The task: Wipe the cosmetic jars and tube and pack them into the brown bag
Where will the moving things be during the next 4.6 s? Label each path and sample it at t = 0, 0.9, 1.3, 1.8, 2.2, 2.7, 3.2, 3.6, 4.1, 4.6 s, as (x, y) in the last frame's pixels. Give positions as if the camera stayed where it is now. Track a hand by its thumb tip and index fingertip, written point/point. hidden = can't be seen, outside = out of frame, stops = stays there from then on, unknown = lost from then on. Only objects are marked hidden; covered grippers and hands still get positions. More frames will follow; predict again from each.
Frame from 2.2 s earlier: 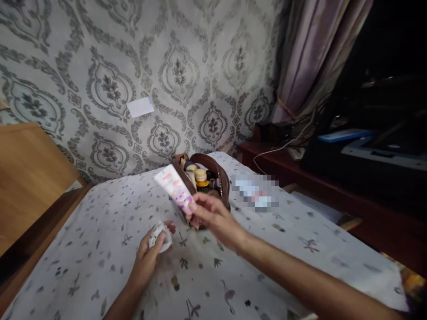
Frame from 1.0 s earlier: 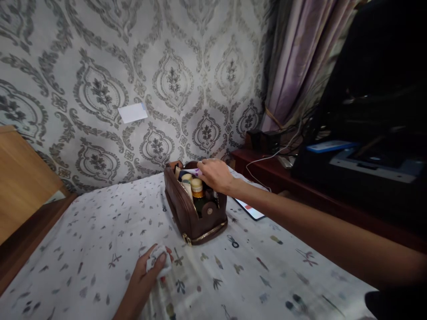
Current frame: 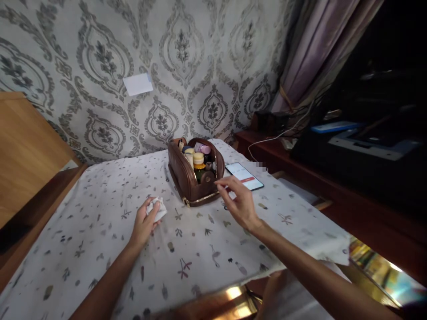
left hand: (160, 200)/(160, 201) (159, 211)/(155, 199) (160, 211)/(156, 200) (160, 211)/(156, 200) (160, 211)/(157, 201) (160, 211)/(157, 202) (159, 211)/(157, 202) (159, 211)/(157, 201) (160, 209)/(157, 200) (159, 203)/(160, 196)
right hand: (220, 184)/(215, 185) (247, 218)/(242, 216) stops

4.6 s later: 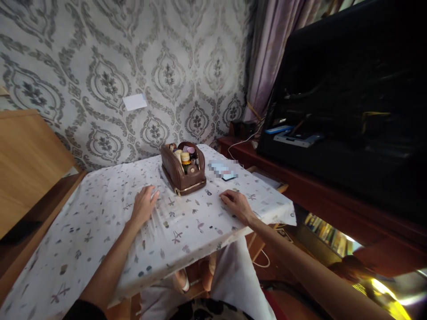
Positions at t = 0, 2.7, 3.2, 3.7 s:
left hand: (156, 192)/(156, 188) (176, 145)/(174, 148) (172, 142)/(172, 143) unknown
right hand: (222, 196)/(220, 199) (183, 142)/(182, 140) stops

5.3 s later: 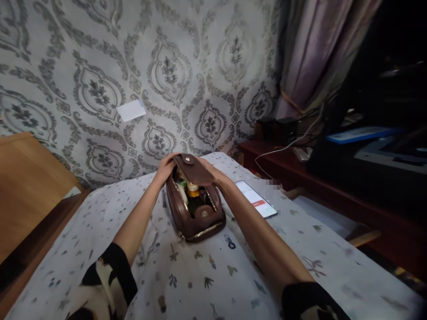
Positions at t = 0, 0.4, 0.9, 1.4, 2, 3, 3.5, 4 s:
brown leather bag: (195, 200) (194, 199) (192, 200) (192, 198) (188, 199) (186, 201) (189, 202) (194, 200)
left hand: (181, 159)/(183, 155) (177, 167)/(186, 158) (180, 177)/(188, 167) (181, 180)/(186, 172) (177, 184)/(178, 171) (186, 182)/(187, 175) (183, 181)/(185, 175) (166, 176)/(166, 171)

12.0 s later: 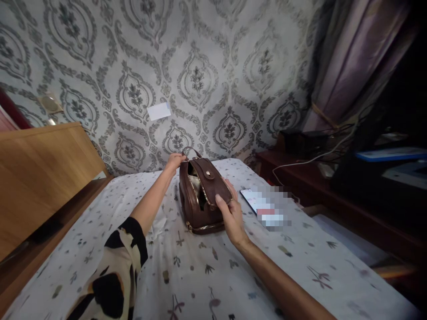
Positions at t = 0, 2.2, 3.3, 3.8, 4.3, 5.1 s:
right hand: (216, 193)/(219, 179) (204, 200)/(225, 177) (201, 203)/(214, 182) (204, 203)/(217, 181) stops

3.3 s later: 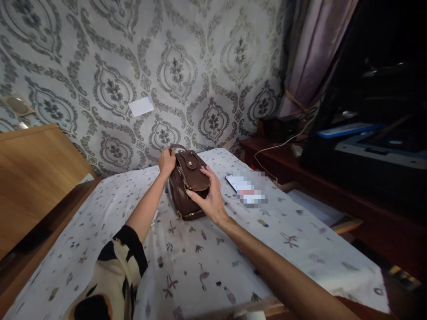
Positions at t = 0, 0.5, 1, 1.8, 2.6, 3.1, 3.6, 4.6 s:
left hand: (174, 151)/(174, 152) (175, 151)/(175, 154) (177, 156)/(175, 159) (190, 149)/(187, 153) (178, 155)/(176, 157) (174, 156)/(173, 160) (176, 158)/(176, 162) (195, 157)/(191, 160)
right hand: (187, 191)/(198, 170) (189, 190)/(200, 169) (191, 189)/(203, 167) (190, 190)/(202, 167) (191, 189)/(203, 166) (190, 189)/(202, 167) (189, 190)/(201, 167) (199, 189)/(206, 171)

